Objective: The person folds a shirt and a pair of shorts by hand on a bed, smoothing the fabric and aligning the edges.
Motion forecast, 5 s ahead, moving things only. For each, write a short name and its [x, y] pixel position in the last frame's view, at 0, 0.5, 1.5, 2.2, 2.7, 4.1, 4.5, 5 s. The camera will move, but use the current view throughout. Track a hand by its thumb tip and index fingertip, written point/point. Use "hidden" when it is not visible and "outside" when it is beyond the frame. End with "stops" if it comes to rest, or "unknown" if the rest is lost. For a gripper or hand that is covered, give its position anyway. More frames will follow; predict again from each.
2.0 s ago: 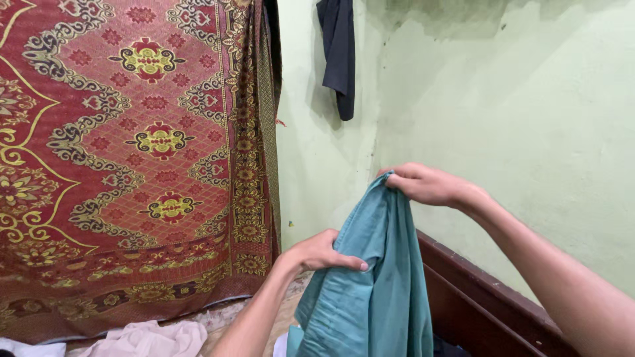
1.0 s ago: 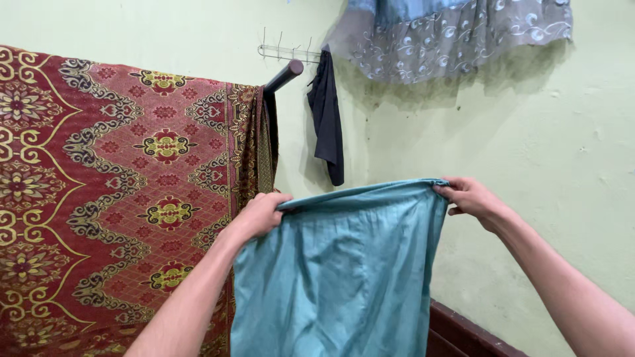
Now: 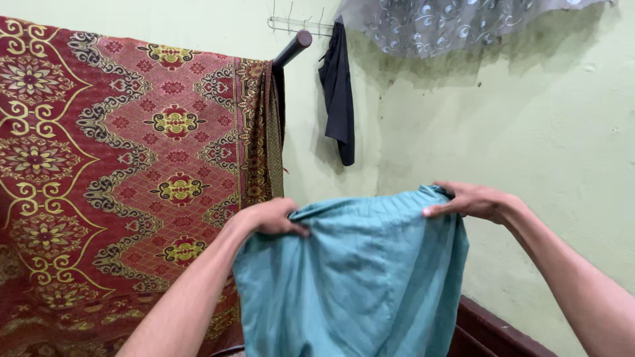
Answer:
teal shorts: [349, 278] [359, 275] [353, 282] [345, 281] outside outside outside outside
left hand: [304, 250]/[301, 238] [323, 234]/[313, 242] [297, 247]/[300, 233] [246, 224]/[264, 205] outside outside outside outside
right hand: [422, 215]/[433, 186] [429, 217]/[433, 218] [423, 220]/[422, 215] [423, 210]/[433, 204] outside outside outside outside

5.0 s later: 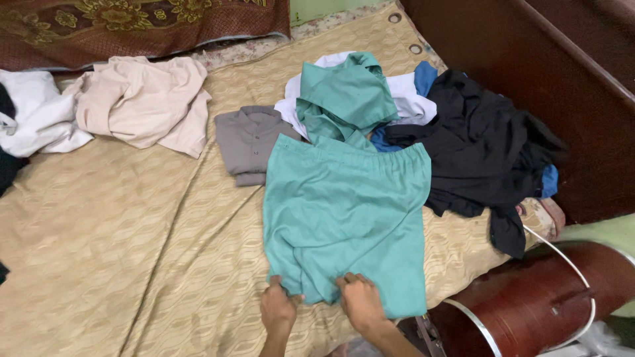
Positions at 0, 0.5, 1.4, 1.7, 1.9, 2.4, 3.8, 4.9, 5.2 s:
teal shorts: [347, 226] [342, 221] [343, 226] [340, 228] [347, 223] [348, 227] [364, 209] [335, 204] [380, 182]
left hand: [301, 298]/[280, 280] [272, 280]/[269, 274] [286, 296]/[289, 298] [270, 289]/[272, 287] [307, 300]/[297, 261] [290, 277]/[303, 269] [321, 234]/[312, 220] [392, 209]/[433, 189] [403, 155]/[416, 149]
right hand: [346, 293]/[341, 284] [360, 286]/[356, 277] [405, 311]/[395, 297] [398, 305]/[394, 291] [374, 319]/[377, 268] [391, 300]/[384, 288] [407, 235]/[404, 229] [395, 217]/[397, 215] [422, 187]/[427, 178]

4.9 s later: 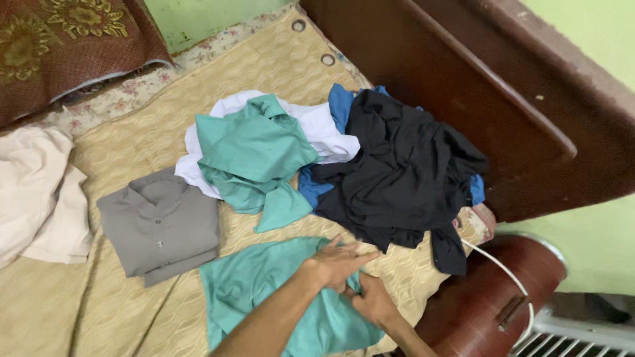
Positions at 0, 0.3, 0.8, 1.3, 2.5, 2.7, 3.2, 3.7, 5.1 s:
teal shorts: [278, 297] [319, 275] [327, 229] [302, 306] [317, 267] [314, 267] [270, 276] [12, 244] [36, 224]
teal button-up shirt: [254, 159] [254, 159] [254, 159] [254, 159] [254, 159] [254, 159] [254, 159] [254, 159] [271, 157]
left hand: [341, 290]/[379, 254] [338, 247]/[351, 232] [299, 309]/[304, 253] outside/[271, 348] [309, 277]/[283, 242] [294, 271]/[268, 273] [218, 274]/[207, 265] outside [269, 159]/[263, 128]
right hand: [346, 292]/[348, 285] [366, 287]/[370, 261] [371, 303]/[362, 263] outside [346, 285]/[373, 270] [335, 293]/[364, 294] [300, 297]/[320, 283] [36, 270]/[84, 241] [280, 163]/[316, 139]

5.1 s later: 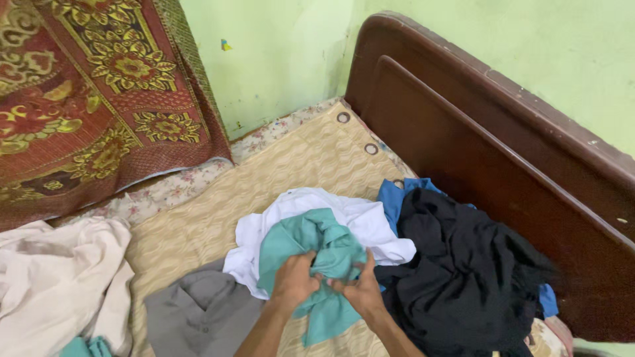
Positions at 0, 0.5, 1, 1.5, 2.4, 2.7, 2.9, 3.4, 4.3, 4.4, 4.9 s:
teal button-up shirt: [316, 266] [341, 330] outside outside hidden hidden hidden hidden hidden hidden hidden
left hand: [319, 280]/[314, 243] [340, 272]/[331, 285] [430, 298]/[397, 297] unknown
right hand: [330, 283]/[365, 252] outside/[364, 331] outside outside unknown

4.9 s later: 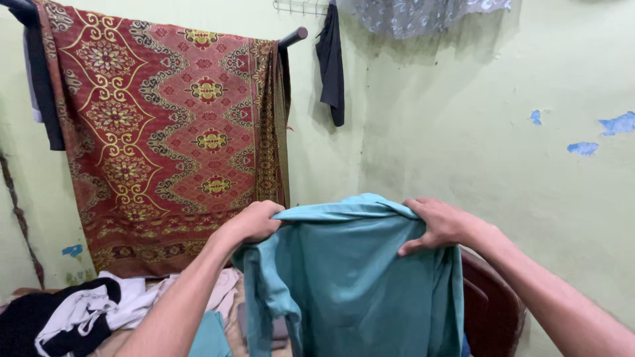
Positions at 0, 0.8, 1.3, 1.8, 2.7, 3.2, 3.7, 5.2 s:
teal button-up shirt: [352, 280] outside outside outside outside outside outside outside
left hand: [279, 221]/[290, 214] outside outside [243, 331]/[245, 330] outside outside outside outside
right hand: [403, 248]/[398, 203] [457, 325]/[445, 309] outside [395, 329]/[391, 329] outside outside outside outside/[325, 356]

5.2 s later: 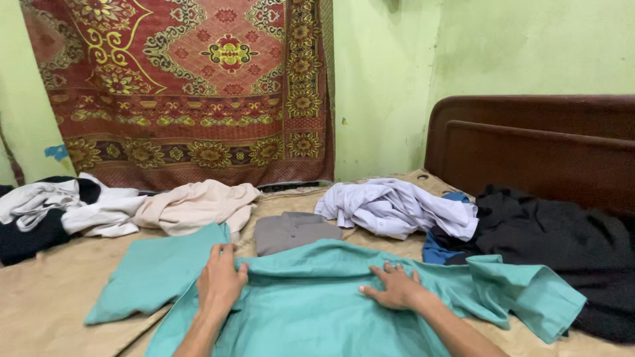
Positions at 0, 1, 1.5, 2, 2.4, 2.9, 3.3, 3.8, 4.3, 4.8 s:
teal button-up shirt: [322, 302] outside outside outside [329, 355] [311, 317] [329, 355] outside outside outside
left hand: [246, 265]/[233, 248] [231, 335]/[200, 336] outside outside [193, 296]/[194, 293] [196, 284]/[184, 272] [192, 293]/[167, 296] outside outside [114, 292]/[115, 283]
right hand: [364, 292]/[375, 266] [472, 352]/[493, 336] outside outside [429, 314]/[446, 313] [402, 294]/[415, 281] [433, 288]/[444, 279] outside [575, 329]/[569, 320] [496, 238]/[502, 219]

